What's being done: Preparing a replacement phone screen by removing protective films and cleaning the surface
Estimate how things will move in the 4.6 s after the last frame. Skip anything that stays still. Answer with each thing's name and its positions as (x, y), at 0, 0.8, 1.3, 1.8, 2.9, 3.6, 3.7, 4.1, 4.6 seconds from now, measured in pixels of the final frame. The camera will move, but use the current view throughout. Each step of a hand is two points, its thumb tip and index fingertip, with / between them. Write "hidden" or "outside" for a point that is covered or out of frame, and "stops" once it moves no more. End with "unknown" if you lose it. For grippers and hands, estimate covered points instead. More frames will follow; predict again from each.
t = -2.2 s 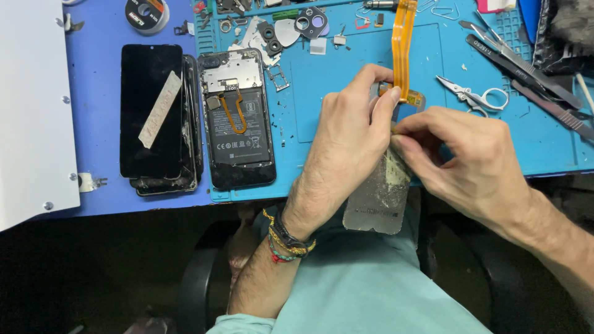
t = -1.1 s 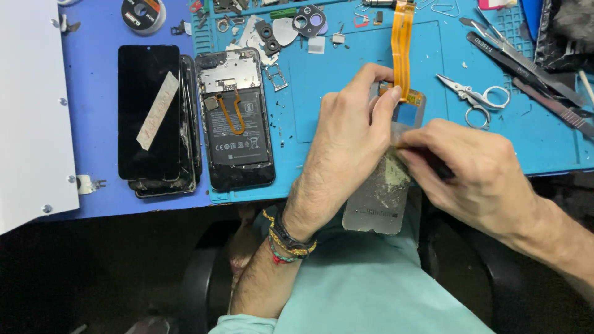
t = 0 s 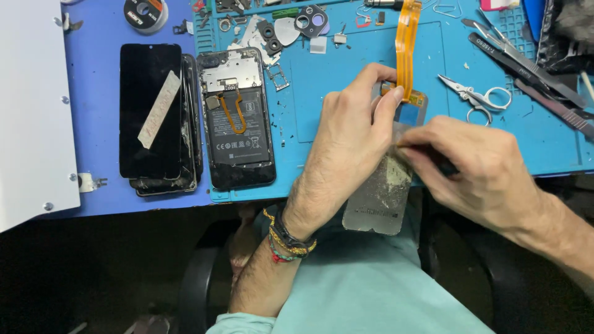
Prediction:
replacement phone screen with orange flex cable: (386, 158) (390, 158) (389, 158) (390, 157) (388, 159) (404, 144) (401, 140) stops
small razor blade with yellow tape: (396, 145) (405, 150) (402, 152) (407, 159) (402, 154) (442, 128) (440, 129) (458, 120) (418, 132)
left hand: (396, 90)/(401, 87) (401, 89)/(404, 85) (401, 90)/(404, 86) (403, 90)/(407, 88) (400, 89)/(404, 90) (411, 103)/(387, 40) (400, 122)/(393, 63) (405, 107)/(414, 93) (400, 97)/(397, 117)
right hand: (403, 150)/(404, 146) (410, 155)/(411, 145) (410, 156)/(413, 150) (416, 166)/(415, 153) (415, 157)/(415, 151) (442, 131)/(455, 131) (443, 134)/(449, 126) (460, 126)/(469, 118) (422, 135)/(430, 131)

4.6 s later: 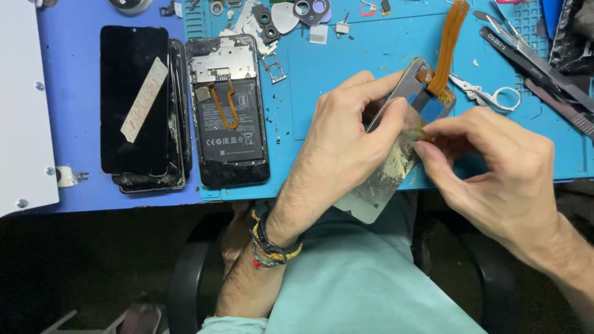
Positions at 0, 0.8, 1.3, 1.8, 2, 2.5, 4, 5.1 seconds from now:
replacement phone screen with orange flex cable: (394, 144) (388, 151) (386, 152) (383, 154) (385, 154) stops
small razor blade with yellow tape: (416, 136) (402, 131) (409, 139) (406, 153) (422, 133) (413, 135) (407, 150) (405, 146)
left hand: (399, 101)/(395, 121) (393, 101)/(371, 123) (390, 99)/(369, 122) (385, 101)/(371, 124) (389, 101)/(373, 124) (389, 100)/(376, 122) stops
right hand: (420, 140)/(428, 136) (408, 130)/(409, 137) (409, 140)/(416, 146) (405, 159)/(416, 162) (421, 137)/(428, 139) (412, 140)/(421, 143) (410, 153)/(416, 156) (409, 147)/(415, 148)

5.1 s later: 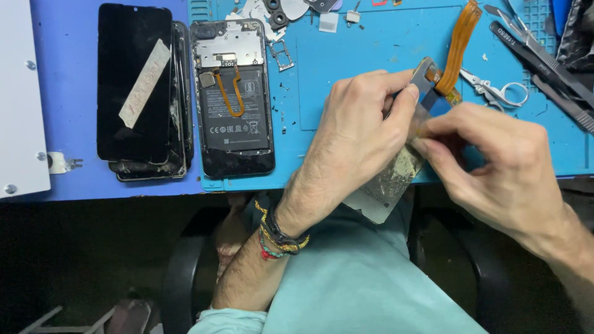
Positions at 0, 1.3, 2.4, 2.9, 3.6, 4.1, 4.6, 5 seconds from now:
small razor blade with yellow tape: (417, 137) (413, 148) (412, 136) (410, 145) (411, 148) (412, 153) (415, 156) (417, 127)
right hand: (420, 139)/(426, 139) (417, 153)/(423, 147) (418, 138)/(420, 133) (413, 148)/(416, 144) (415, 152)/(415, 149) (416, 158)/(418, 154) (420, 161)/(423, 153) (424, 126)/(429, 130)

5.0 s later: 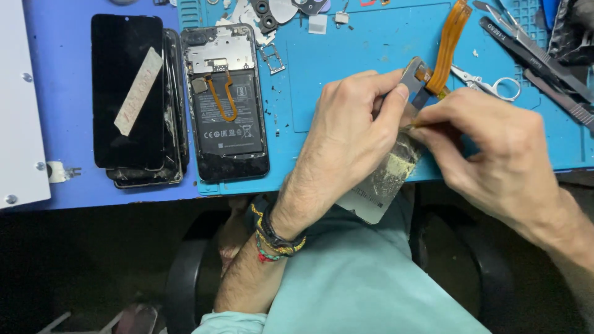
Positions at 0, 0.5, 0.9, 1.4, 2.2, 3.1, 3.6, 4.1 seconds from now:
small razor blade with yellow tape: (409, 126) (410, 138) (416, 156) (471, 114) (409, 141) (399, 141) (399, 144) (405, 155)
right hand: (416, 125)/(422, 129) (413, 140)/(418, 139) (419, 163)/(423, 156) (470, 116)/(474, 115) (415, 145)/(421, 145) (405, 140)/(411, 141) (405, 146)/(407, 141) (407, 159)/(413, 154)

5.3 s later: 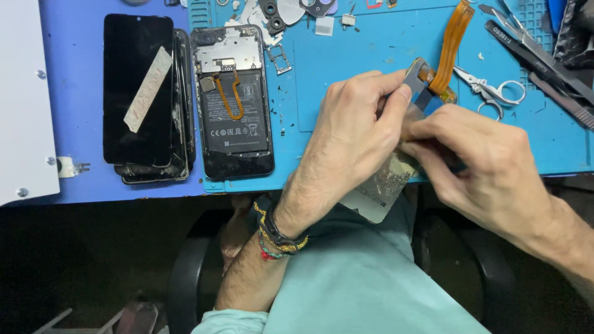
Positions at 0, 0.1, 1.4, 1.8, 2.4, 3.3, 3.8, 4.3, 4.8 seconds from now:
small razor blade with yellow tape: (403, 140) (408, 158) (400, 153) (401, 148) (399, 149) (400, 146) (406, 147) (398, 145) (397, 149)
right hand: (403, 143)/(408, 139) (414, 161)/(416, 157) (403, 156)/(400, 151) (408, 154)/(406, 149) (399, 150)/(402, 148) (402, 150)/(406, 148) (407, 151)/(409, 146) (398, 145)/(400, 145) (396, 150)/(397, 146)

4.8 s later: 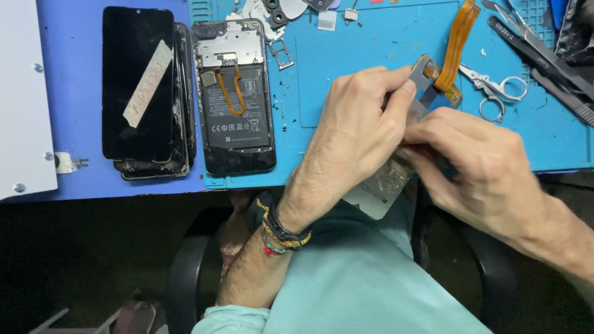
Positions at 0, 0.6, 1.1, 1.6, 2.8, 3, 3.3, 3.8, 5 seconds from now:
replacement phone screen with orange flex cable: (401, 140) (402, 139) (403, 139) (428, 108) (411, 102) (404, 101) (416, 93) (415, 95) (418, 101)
small razor blade with yellow tape: (400, 146) (403, 157) (496, 102) (474, 101) (427, 95) (426, 98) (423, 105) (432, 119) (428, 122)
left hand: (407, 85)/(393, 109) (406, 85)/(393, 107) (407, 83)/(385, 111) (428, 51)/(432, 21) (385, 74)/(401, 84) (376, 91)/(380, 72) (397, 55)/(454, 83) (394, 60)/(452, 85) (396, 75)/(405, 80)
right hand: (399, 147)/(400, 142) (408, 158)/(405, 153) (492, 101)/(504, 98) (467, 104)/(477, 95) (433, 101)/(444, 93) (437, 102)/(441, 92) (435, 105)/(438, 102) (440, 120)/(441, 116) (436, 115)/(437, 119)

